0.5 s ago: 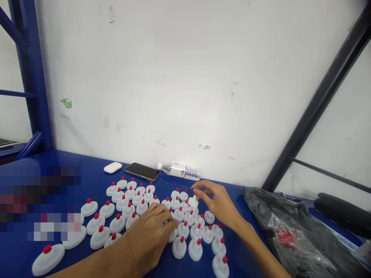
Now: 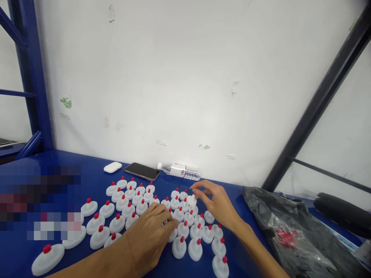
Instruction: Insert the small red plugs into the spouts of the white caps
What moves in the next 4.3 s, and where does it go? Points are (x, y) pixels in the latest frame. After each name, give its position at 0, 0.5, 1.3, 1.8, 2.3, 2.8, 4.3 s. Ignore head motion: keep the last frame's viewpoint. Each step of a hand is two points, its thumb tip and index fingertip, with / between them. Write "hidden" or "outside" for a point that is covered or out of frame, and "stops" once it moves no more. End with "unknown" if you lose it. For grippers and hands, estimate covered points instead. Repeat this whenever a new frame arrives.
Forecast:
right hand: (195, 190)/(192, 191) (196, 189)/(192, 190) (194, 191)/(189, 193) (193, 192)/(189, 192) (192, 194)/(189, 192) (190, 196)/(186, 195) (193, 202)/(192, 206)

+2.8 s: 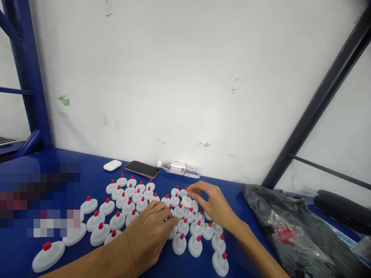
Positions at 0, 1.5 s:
left hand: (163, 226)/(178, 229) (170, 224)/(179, 228)
right hand: (189, 194)/(186, 193) (193, 200)/(192, 204)

